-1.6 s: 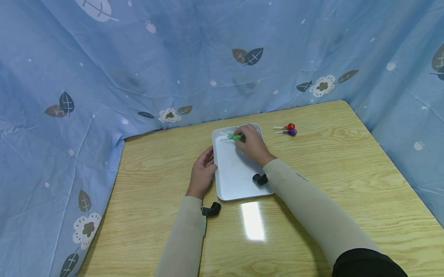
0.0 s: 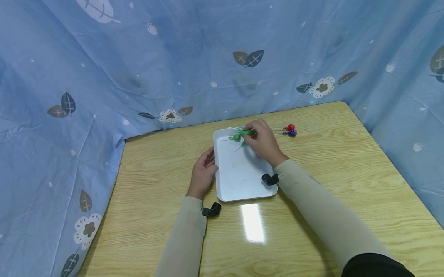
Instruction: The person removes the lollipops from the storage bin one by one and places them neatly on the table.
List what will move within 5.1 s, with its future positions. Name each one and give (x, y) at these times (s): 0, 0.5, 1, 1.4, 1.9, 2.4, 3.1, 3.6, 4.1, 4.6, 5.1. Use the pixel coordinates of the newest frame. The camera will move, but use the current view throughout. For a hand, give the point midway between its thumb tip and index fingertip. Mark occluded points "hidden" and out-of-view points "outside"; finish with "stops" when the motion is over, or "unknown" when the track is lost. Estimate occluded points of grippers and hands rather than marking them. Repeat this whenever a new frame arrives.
green lollipop: (245, 132) (251, 129) (257, 129) (261, 129) (267, 130) (275, 130) (281, 134) (284, 138) (289, 138) stops
right hand: (246, 133) (252, 130) (258, 130) (264, 130) (270, 130) (278, 131) (284, 134) (287, 138) (292, 139) (295, 138) (296, 138)

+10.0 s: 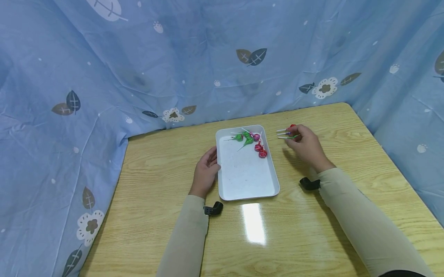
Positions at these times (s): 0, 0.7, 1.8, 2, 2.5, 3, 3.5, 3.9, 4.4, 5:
right hand: (289, 136) (278, 136) (257, 133) (255, 132) (249, 132) (244, 132) (238, 135) (237, 135) (238, 137) (240, 142)

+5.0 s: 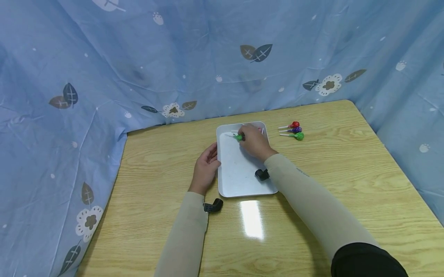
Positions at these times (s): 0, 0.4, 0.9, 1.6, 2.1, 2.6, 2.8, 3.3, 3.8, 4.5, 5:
green lollipop: (238, 137) (238, 136) (238, 133) (243, 129) (244, 128) (249, 127) (251, 126) (254, 126) (258, 125) (266, 129) (273, 132)
right hand: (241, 139) (240, 138) (240, 134) (245, 130) (245, 129) (251, 128) (253, 127) (256, 128) (260, 126) (269, 130) (276, 133)

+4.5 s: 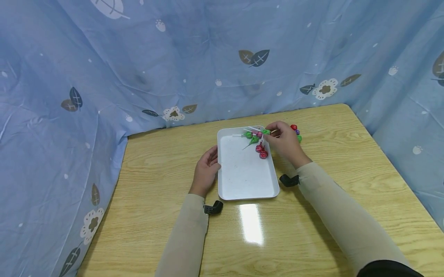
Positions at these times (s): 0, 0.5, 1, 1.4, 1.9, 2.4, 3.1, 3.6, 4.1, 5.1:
green lollipop: (264, 132) (271, 134) (276, 139) (279, 141) (282, 143) (287, 145) (296, 144) stops
right hand: (267, 132) (274, 136) (279, 141) (282, 142) (286, 144) (290, 147) (299, 144) (302, 144) stops

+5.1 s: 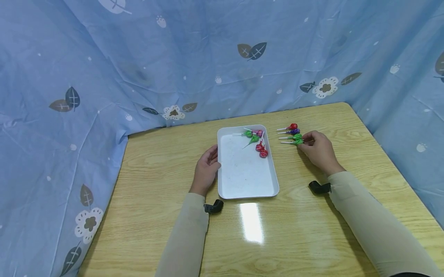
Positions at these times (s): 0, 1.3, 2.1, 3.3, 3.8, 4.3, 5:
right hand: (304, 142) (303, 142) (305, 141) (300, 136) (293, 136) (282, 135) (267, 132)

